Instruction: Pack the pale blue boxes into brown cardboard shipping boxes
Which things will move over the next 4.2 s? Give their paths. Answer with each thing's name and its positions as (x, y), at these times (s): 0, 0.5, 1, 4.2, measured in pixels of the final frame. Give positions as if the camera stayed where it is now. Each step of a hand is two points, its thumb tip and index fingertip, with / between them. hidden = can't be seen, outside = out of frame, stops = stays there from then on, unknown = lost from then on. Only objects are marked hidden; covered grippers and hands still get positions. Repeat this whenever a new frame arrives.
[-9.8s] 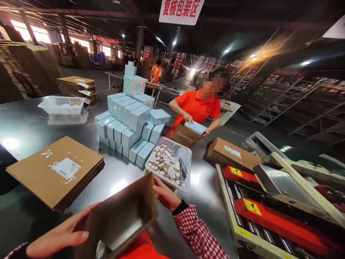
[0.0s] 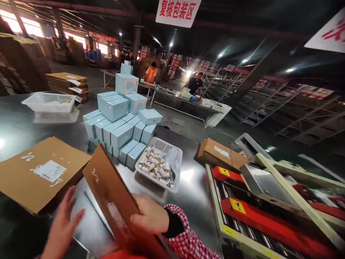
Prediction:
brown cardboard shipping box: (119, 205) (127, 229) (117, 228) (81, 209)
pair of pale blue boxes: (115, 106) (115, 106) (115, 106) (96, 211)
left hand: (83, 207)/(72, 188) (86, 186)/(83, 177) (77, 233)/(96, 202) (83, 176)/(90, 171)
right hand: (129, 219)/(117, 207) (152, 236)/(140, 219) (151, 202)/(140, 183) (120, 221)/(112, 225)

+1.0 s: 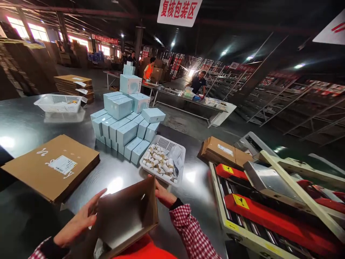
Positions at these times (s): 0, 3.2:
brown cardboard shipping box: (125, 218) (88, 195)
pair of pale blue boxes: (120, 106) (106, 195)
left hand: (94, 214)/(107, 192) (94, 169)/(99, 166)
right hand: (157, 192)/(146, 177) (129, 208)/(122, 210)

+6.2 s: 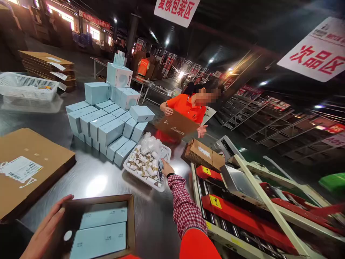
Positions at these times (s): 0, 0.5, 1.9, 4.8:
brown cardboard shipping box: (30, 169) (30, 169) (30, 169) (91, 195)
white printed sachet: (161, 167) (164, 159) (94, 236) hidden
left hand: (63, 205)/(71, 197) (65, 204)/(72, 195) outside/(81, 245) (69, 235)/(61, 219)
right hand: (163, 170)/(161, 160) (169, 166)/(168, 160) (111, 223)/(118, 197) (114, 218)/(101, 204)

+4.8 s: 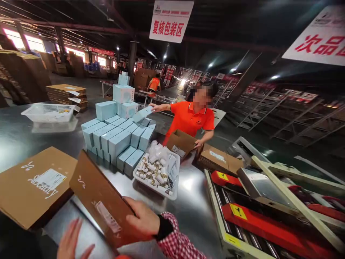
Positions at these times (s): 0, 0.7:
brown cardboard shipping box: (105, 201) (115, 230)
left hand: (88, 240)/(81, 221) (72, 232)/(85, 207)
right hand: (126, 219)/(114, 206) (147, 188)/(144, 180)

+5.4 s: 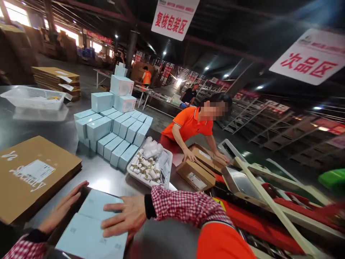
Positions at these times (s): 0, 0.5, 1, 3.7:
brown cardboard shipping box: (73, 219) (108, 222) (106, 227) (112, 227)
pair of pale blue boxes: (94, 227) (128, 203) stops
left hand: (81, 191)/(86, 183) (80, 204)/(83, 194) (84, 200)/(85, 192) (88, 254)/(96, 216)
right hand: (121, 253)/(111, 245) (154, 165)/(158, 158) (160, 169)/(163, 163) (121, 220)/(129, 201)

